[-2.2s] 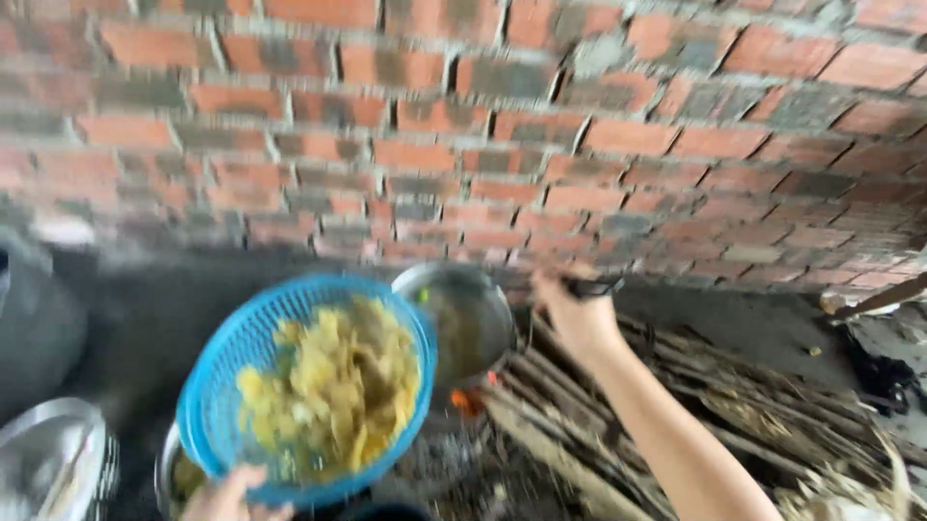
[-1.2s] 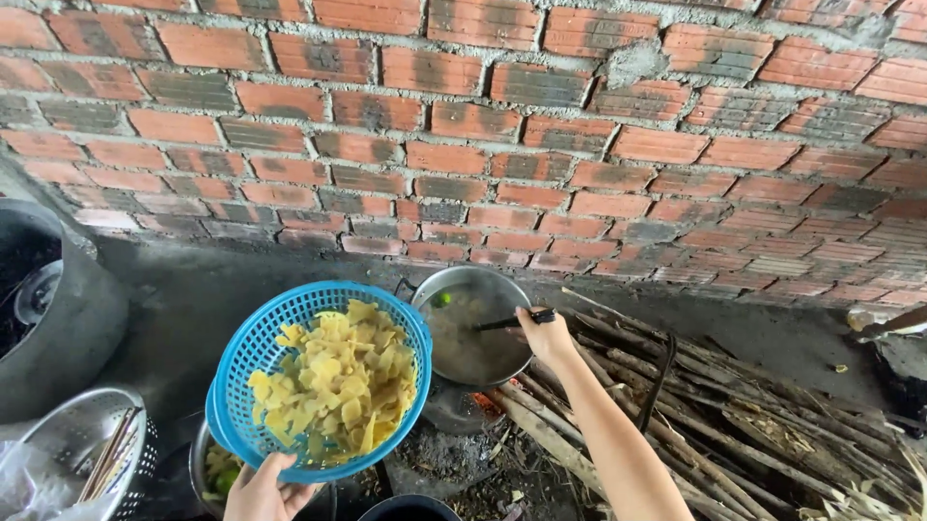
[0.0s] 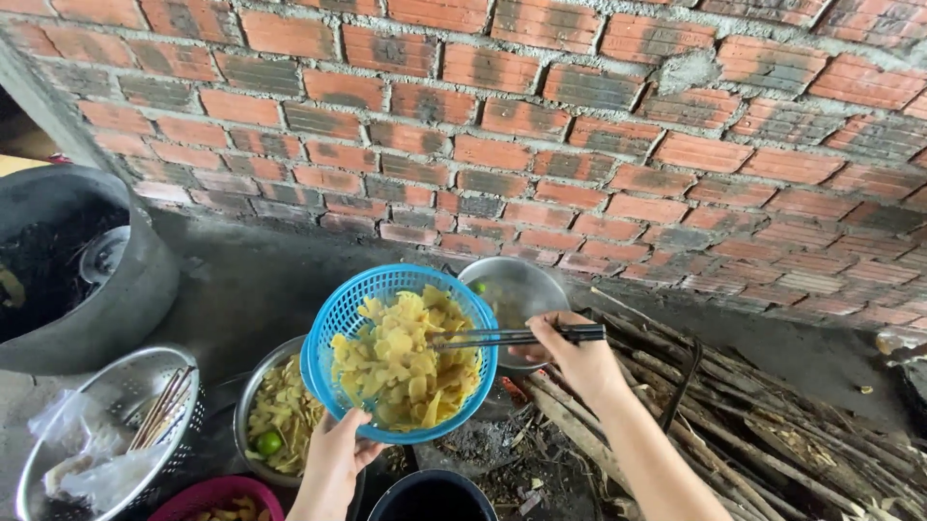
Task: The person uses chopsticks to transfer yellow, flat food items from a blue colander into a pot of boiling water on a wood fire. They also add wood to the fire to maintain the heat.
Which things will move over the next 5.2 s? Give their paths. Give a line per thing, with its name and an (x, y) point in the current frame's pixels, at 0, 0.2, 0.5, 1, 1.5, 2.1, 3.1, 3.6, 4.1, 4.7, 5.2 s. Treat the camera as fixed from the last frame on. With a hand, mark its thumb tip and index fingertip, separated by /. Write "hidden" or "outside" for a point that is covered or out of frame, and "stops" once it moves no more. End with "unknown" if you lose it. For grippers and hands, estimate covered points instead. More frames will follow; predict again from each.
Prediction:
blue plastic colander with yellow slices: (401, 353) (402, 355) (391, 353) (386, 350) (392, 353) (386, 346) (386, 347) (372, 339) (366, 339) (370, 338) (378, 340)
pair of black chopsticks: (519, 337) (533, 332) (586, 320) (552, 346) (560, 343) (551, 324) (559, 328) (531, 324) (557, 327) (543, 333) (570, 324)
left hand: (369, 411)/(360, 399) (369, 413)/(359, 399) (363, 412)/(354, 403) (358, 405)/(346, 397) (363, 408)/(353, 398) (362, 398)/(349, 388) (359, 403)/(350, 394) (348, 394)/(339, 385) (344, 395)/(330, 392) (347, 397)/(331, 391) (356, 396)/(339, 385)
right hand: (530, 329)/(525, 332) (561, 322)/(542, 317) (599, 314)/(599, 309) (553, 343)/(553, 337) (572, 335)/(567, 342) (546, 322)/(548, 315) (574, 323)/(579, 313) (540, 316)/(542, 344) (561, 317)/(558, 322) (554, 328)/(546, 334) (596, 321)/(592, 325)

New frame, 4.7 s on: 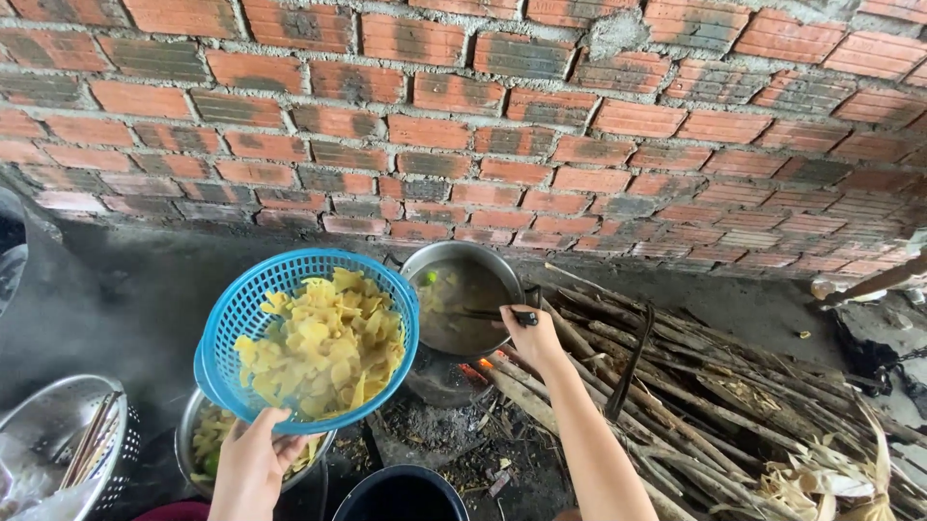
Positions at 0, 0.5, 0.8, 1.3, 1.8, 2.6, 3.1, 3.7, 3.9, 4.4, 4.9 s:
blue plastic colander with yellow slices: (309, 342) (316, 342) (330, 339) (350, 344) (364, 351) (361, 345) (355, 341) (334, 333) (330, 329) (358, 343) (340, 330)
pair of black chopsticks: (495, 316) (521, 304) (528, 303) (474, 320) (425, 391) (401, 421) (468, 377) (420, 403) (424, 389) (544, 347) (562, 318)
left hand: (287, 407)/(270, 403) (295, 406)/(278, 395) (306, 405)/(291, 389) (322, 409)/(313, 398) (333, 418)/(319, 400) (327, 411)/(319, 397) (323, 408)/(322, 400) (312, 398)/(301, 387) (311, 401)/(303, 387) (330, 411)/(313, 409) (315, 403)/(303, 382)
right hand: (505, 309)/(498, 316) (545, 298)/(543, 302) (549, 301)/(536, 301) (514, 313)/(503, 300) (417, 402)/(405, 383) (413, 432)/(397, 412) (480, 394)/(475, 374) (412, 414)/(406, 393) (422, 414)/(420, 391) (567, 338)/(563, 332) (581, 301)/(575, 324)

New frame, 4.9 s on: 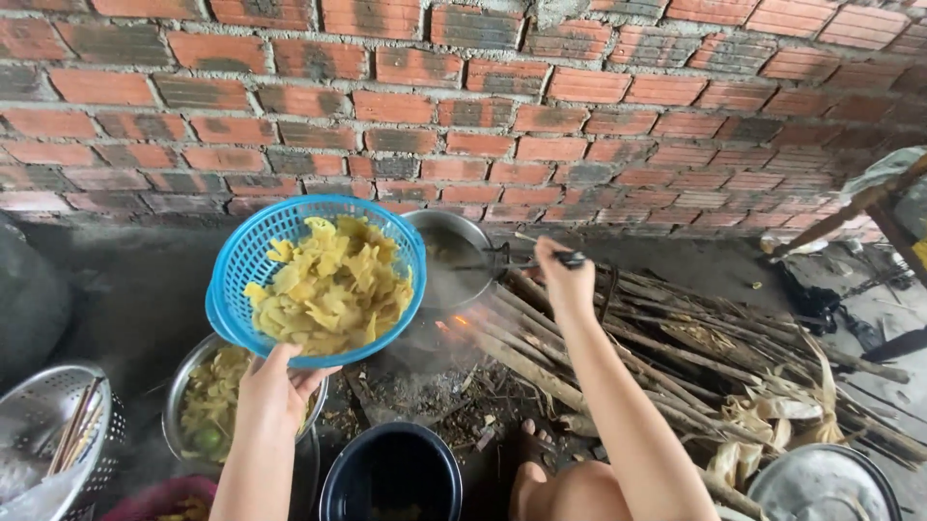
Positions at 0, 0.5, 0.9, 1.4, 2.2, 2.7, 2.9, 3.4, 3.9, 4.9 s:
blue plastic colander with yellow slices: (317, 281) (300, 274) (301, 277) (297, 276) (349, 279) (377, 275) (377, 277) (343, 277) (335, 291) (287, 319)
pair of black chopsticks: (524, 259) (482, 261) (445, 271) (455, 261) (499, 261) (528, 260) (525, 259) (513, 263) (524, 244) (474, 260)
left hand: (298, 345)/(285, 332) (282, 334)/(272, 326) (284, 336)/(269, 328) (282, 337)/(268, 333) (324, 333)/(302, 330) (346, 346)/(325, 331) (349, 347)/(330, 335) (325, 350)/(300, 335) (309, 353)/(290, 340) (259, 382)/(253, 372)
right hand: (540, 242)/(536, 263) (478, 263)/(480, 262) (450, 258)/(454, 258) (461, 250)/(465, 272) (491, 262)/(499, 255) (499, 250)/(510, 263) (495, 250)/(503, 263) (513, 251)/(522, 264) (546, 229)/(543, 241) (479, 252)/(480, 251)

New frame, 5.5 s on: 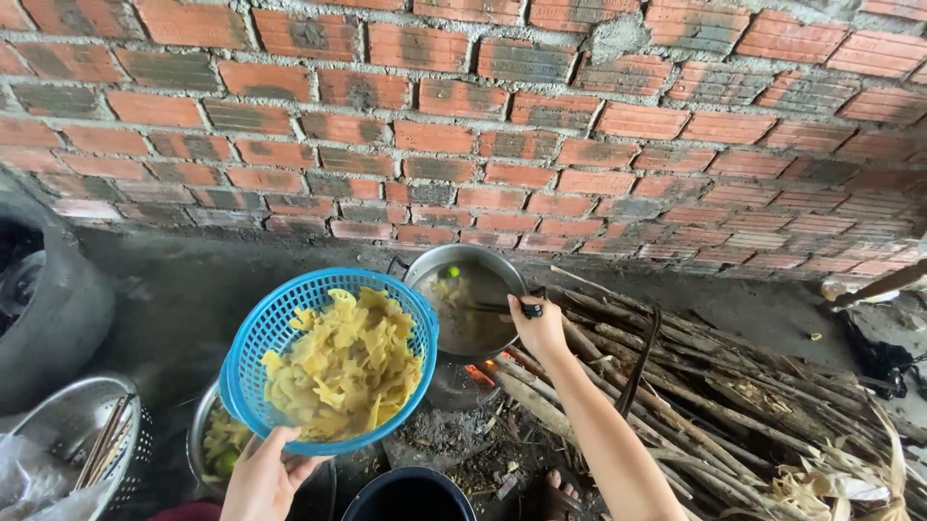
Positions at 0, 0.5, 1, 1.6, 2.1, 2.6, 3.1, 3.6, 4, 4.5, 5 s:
blue plastic colander with yellow slices: (330, 360) (349, 359) (349, 360) (348, 361) (341, 363) (344, 361) stops
pair of black chopsticks: (503, 308) (538, 304) (547, 305) (514, 313) (491, 299) (503, 297) (531, 295) (495, 308) (525, 307) (505, 319) (499, 319)
left hand: (295, 427)/(291, 410) (314, 421)/(310, 412) (315, 420)/(307, 410) (316, 424)/(306, 411) (306, 424)/(303, 417) (309, 420)/(306, 410) stops
right hand: (511, 297)/(510, 308) (568, 295)/(553, 300) (574, 298)/(568, 306) (523, 308)/(525, 296) (503, 284)/(507, 314) (521, 281)/(514, 293) (556, 280)/(544, 289) (529, 289)/(574, 313) (535, 304)/(533, 302) (512, 316)/(509, 312) (510, 315)/(510, 313)

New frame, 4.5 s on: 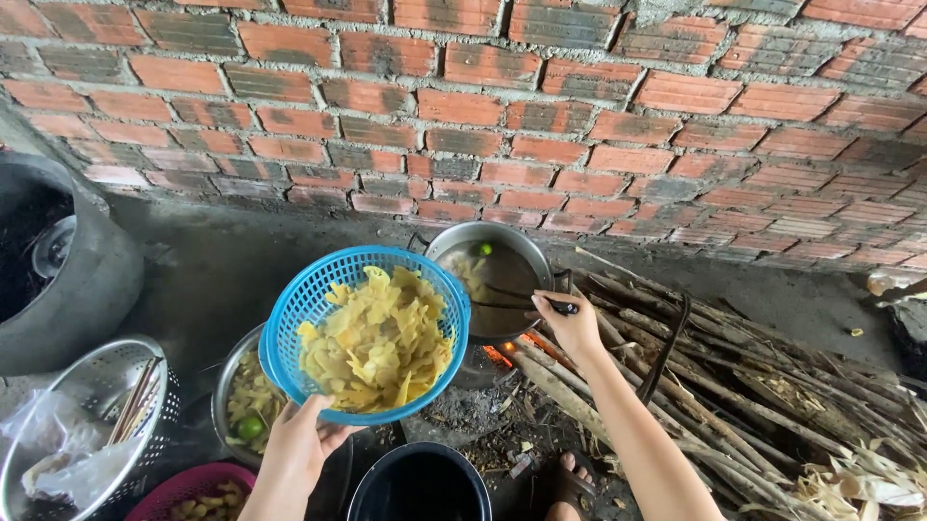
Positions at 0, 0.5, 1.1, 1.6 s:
pair of black chopsticks: (527, 301) (522, 300) (522, 303) (547, 293)
right hand: (535, 298)/(532, 294) (533, 297)/(532, 295) (538, 295)/(535, 306) (570, 281)/(559, 286)

